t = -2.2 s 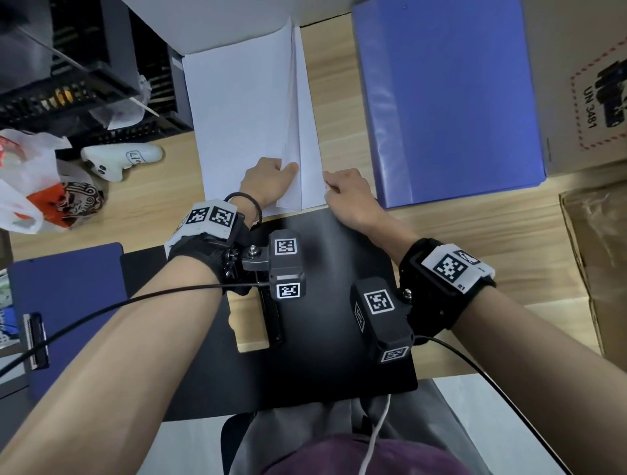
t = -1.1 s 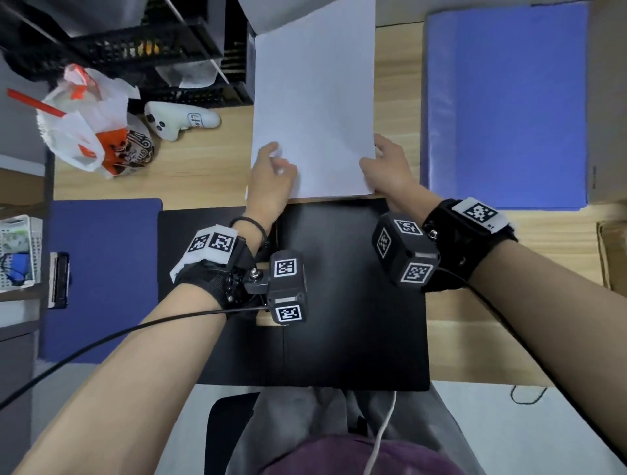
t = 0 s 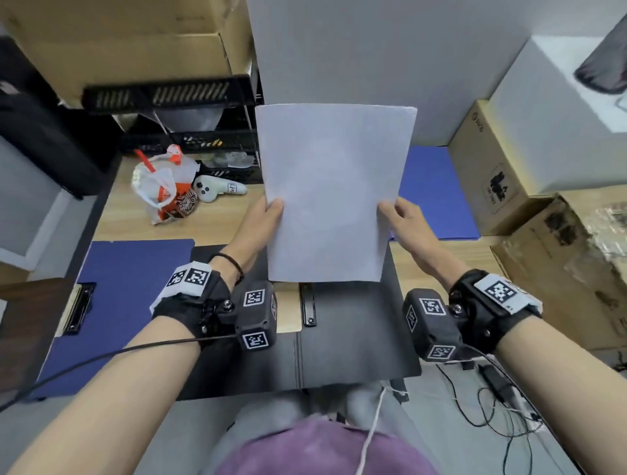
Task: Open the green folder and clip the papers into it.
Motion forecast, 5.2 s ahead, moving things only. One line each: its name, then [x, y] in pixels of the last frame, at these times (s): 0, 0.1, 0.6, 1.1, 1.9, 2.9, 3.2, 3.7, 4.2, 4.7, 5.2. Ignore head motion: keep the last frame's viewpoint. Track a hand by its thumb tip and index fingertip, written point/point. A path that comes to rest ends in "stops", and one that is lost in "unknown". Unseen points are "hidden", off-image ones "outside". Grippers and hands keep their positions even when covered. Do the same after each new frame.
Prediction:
green clip folder: [299, 328] [299, 328] [299, 328] [299, 328] [299, 328] [299, 328] [279, 316] [243, 323] [261, 305] [300, 314] [291, 312]
white paper sheets: [331, 193] [330, 205] [379, 299] [370, 301] [359, 300] [345, 297] [345, 297] [345, 297] [345, 297] [345, 297] [248, 300]
left hand: [280, 199]/[290, 188] [280, 205]/[292, 192] [303, 294]/[301, 289] [317, 300]/[307, 298] [311, 301]/[310, 296] [233, 309]/[233, 299] [204, 320]/[188, 309] [168, 303]/[173, 294] [235, 258]/[256, 253] [244, 307]/[245, 305] [258, 310]/[256, 302]
right hand: [378, 201]/[375, 217] [375, 210]/[365, 214] [419, 283]/[428, 292] [404, 290]/[397, 292] [393, 285]/[384, 287] [339, 288]/[334, 285] [325, 298]/[321, 293] [293, 305]/[292, 310] [254, 231]/[244, 251] [363, 312]/[360, 311] [346, 307]/[344, 307]

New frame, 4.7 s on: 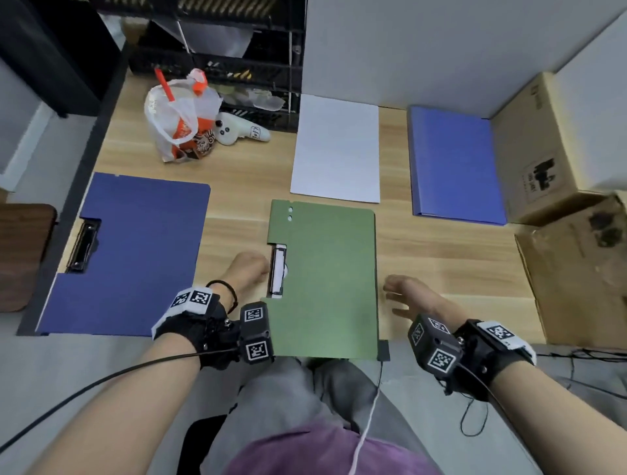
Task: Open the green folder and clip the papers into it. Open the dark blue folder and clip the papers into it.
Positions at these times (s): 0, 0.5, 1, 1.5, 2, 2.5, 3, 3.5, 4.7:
green clip folder: [323, 280] [314, 277] [351, 194] [437, 172] [441, 176] [456, 167] stops
dark blue clip folder: [132, 255] [132, 255] [132, 255] [132, 255] [132, 255] [132, 255] [132, 255] [132, 255] [175, 254]
white paper sheets: [279, 269] [269, 259] [302, 174] [404, 149] [412, 161] [430, 152] stops
left hand: [265, 266]/[269, 265] [279, 270]/[276, 261] [314, 182]/[306, 178] [410, 165]/[408, 154] [405, 184]/[400, 173] [421, 177]/[419, 164] [433, 185]/[426, 167] [383, 193]/[383, 190] [115, 246]/[104, 261]
right hand: [386, 285]/[385, 284] [369, 278]/[369, 278] [393, 237]/[382, 236] [478, 211]/[468, 205] [484, 219]/[471, 224] [489, 218]/[478, 217] [480, 221]/[469, 224] [429, 211]/[434, 212] [225, 224]/[217, 227]

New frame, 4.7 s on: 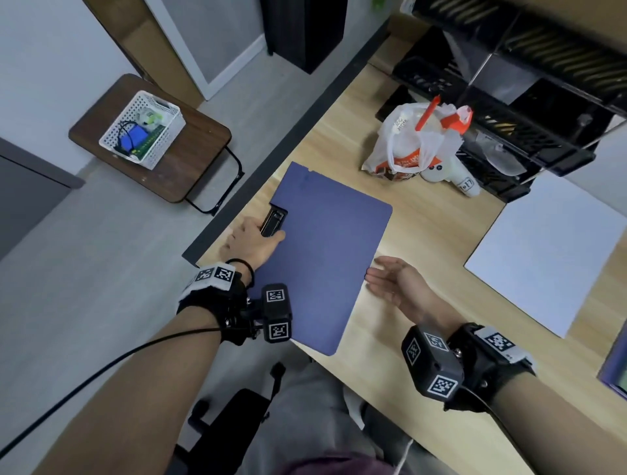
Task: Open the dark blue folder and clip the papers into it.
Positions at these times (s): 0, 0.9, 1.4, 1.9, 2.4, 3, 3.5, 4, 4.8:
dark blue clip folder: [318, 255] [372, 318] [504, 377] [585, 404] [579, 395] [455, 361] [418, 357] [414, 365] [414, 365]
left hand: [284, 230]/[265, 231] [357, 286]/[349, 290] [501, 331]/[492, 337] outside/[618, 344] outside [420, 298]/[433, 273] [351, 282]/[346, 245] [379, 298]/[381, 279] [482, 267]/[473, 246]
right hand: [385, 266]/[375, 262] [459, 339]/[448, 348] outside/[592, 398] outside outside outside/[587, 433] [574, 445]/[569, 436] [540, 444]/[541, 423] [593, 344]/[590, 328]

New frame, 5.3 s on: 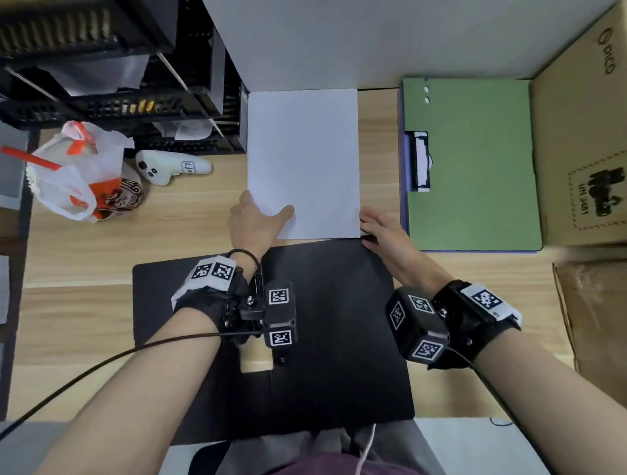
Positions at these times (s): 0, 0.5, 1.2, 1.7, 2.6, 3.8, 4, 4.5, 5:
white paper sheets: [304, 164] [306, 163] [310, 162] [293, 317] [245, 338] [379, 378] [368, 376] [360, 367] [367, 365]
left hand: [292, 205]/[254, 196] [268, 203]/[257, 203] [269, 202]/[271, 189] [252, 323]/[262, 291] [211, 286]/[218, 267] [293, 330]/[278, 326] [290, 331]/[277, 321] [283, 335]/[286, 333] [284, 332]/[283, 321]
right hand: [362, 225]/[356, 210] [366, 226]/[361, 210] [382, 218]/[372, 220] [346, 292]/[341, 279] [342, 284]/[329, 279] [407, 331]/[395, 324] [397, 329]/[384, 320] [389, 317]/[377, 307] [395, 311]/[387, 303]

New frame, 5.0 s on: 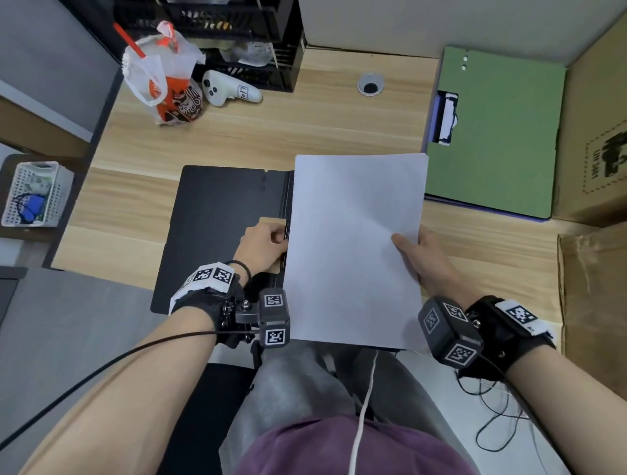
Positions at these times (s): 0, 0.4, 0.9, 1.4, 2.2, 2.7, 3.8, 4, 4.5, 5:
dark blue clip folder: [233, 240] [233, 240] [233, 240] [233, 240] [233, 240] [250, 238] [271, 220] [309, 238] [305, 244] [290, 206]
white paper sheets: [356, 250] [341, 240] [336, 249] [336, 250] [321, 255] [321, 255] [321, 255] [321, 255] [247, 227] [224, 179]
left hand: [290, 238]/[291, 232] [283, 242]/[285, 236] [281, 247]/[269, 220] [287, 244]/[278, 220] [285, 231]/[280, 214] [183, 244]/[177, 229] [262, 182]/[280, 179] [248, 202]/[260, 201] [265, 247]/[254, 247] [240, 215]/[245, 202]
right hand: [393, 236]/[386, 226] [382, 228]/[370, 214] [380, 232]/[368, 219] [378, 236]/[361, 222] [396, 232]/[391, 223] [314, 237]/[309, 229] [314, 196]/[306, 176] [387, 250]/[392, 232] [365, 267]/[370, 261] [343, 243]/[334, 248]

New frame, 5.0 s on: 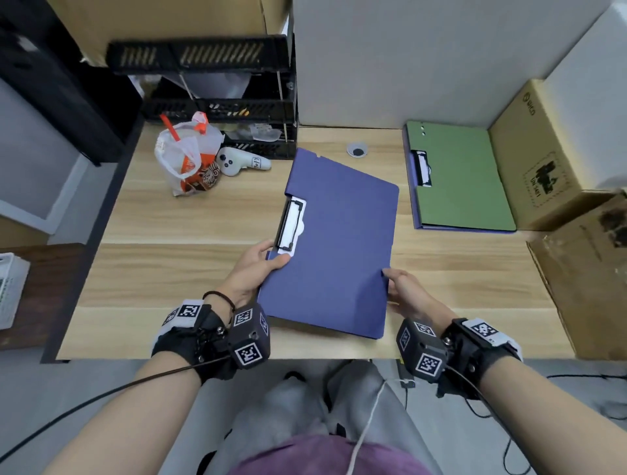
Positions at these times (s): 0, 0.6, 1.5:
dark blue clip folder: [333, 245] [408, 140] [467, 174]
white paper sheets: [291, 225] [373, 123] [449, 154]
left hand: [290, 259]/[294, 247] [361, 159]/[354, 155] [427, 192]/[425, 182]
right hand: [380, 272]/[374, 277] [445, 225]/[438, 237] [485, 231]/[466, 237]

